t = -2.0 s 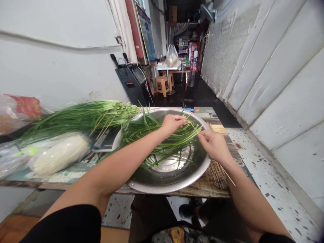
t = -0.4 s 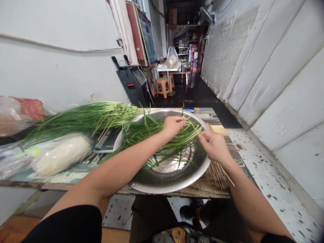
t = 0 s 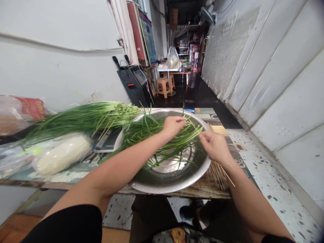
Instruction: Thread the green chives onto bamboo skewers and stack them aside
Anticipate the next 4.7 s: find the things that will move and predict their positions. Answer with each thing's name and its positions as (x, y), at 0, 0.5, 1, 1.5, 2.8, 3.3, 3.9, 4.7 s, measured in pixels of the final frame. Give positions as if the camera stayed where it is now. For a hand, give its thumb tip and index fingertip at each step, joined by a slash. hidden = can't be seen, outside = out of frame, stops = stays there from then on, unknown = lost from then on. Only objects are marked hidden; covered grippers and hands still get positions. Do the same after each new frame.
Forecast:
left hand: (185, 123)/(186, 120) (185, 123)/(187, 120) (184, 123)/(187, 120) (189, 131)/(194, 129) (187, 121)/(190, 119) (188, 121)/(189, 121) (187, 121)/(189, 121) (192, 128)/(195, 127)

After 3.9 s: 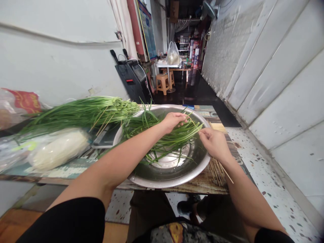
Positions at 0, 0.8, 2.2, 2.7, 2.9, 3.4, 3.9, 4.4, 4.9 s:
left hand: (187, 118)/(188, 117) (191, 125)/(194, 124) (187, 119)/(188, 117) (187, 119)/(189, 117) (187, 119)/(188, 117) (184, 118)/(185, 115) (187, 118)/(188, 117) (187, 119)/(188, 116) (189, 121)/(190, 119)

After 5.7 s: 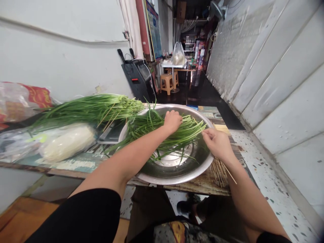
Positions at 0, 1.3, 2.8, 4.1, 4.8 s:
left hand: (183, 121)/(182, 122) (190, 119)/(192, 116) (191, 118)/(192, 117) (192, 118)/(192, 117) (187, 122)/(190, 121)

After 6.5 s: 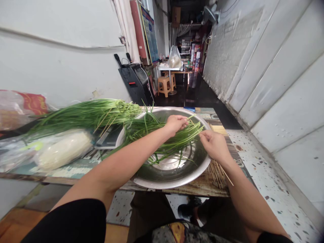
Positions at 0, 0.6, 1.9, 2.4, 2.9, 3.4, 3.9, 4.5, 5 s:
left hand: (187, 120)/(189, 120) (187, 121)/(189, 120) (180, 127)/(180, 127) (187, 123)/(188, 121) (188, 122)/(189, 120) (188, 123)/(190, 120) (174, 120)/(176, 114) (178, 123)/(181, 124) (188, 120)/(189, 119)

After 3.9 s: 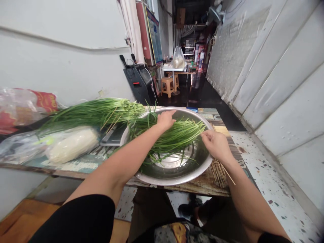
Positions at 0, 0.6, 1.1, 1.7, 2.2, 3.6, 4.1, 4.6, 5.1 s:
left hand: (177, 119)/(178, 113) (181, 123)/(183, 124) (191, 120)/(192, 118) (191, 121)/(191, 120) (191, 121)/(192, 119) (181, 122)/(185, 123) (191, 121)/(192, 120) stops

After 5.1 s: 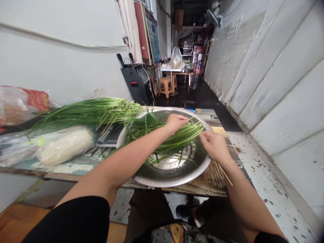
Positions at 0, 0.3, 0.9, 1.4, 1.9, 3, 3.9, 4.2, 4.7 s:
left hand: (189, 122)/(189, 120) (189, 123)/(189, 120) (189, 123)/(189, 121) (190, 125)/(192, 123) (178, 124)/(180, 124) (189, 122)/(189, 121) (189, 122)/(189, 121) (188, 122)/(189, 121) (189, 126)/(193, 124)

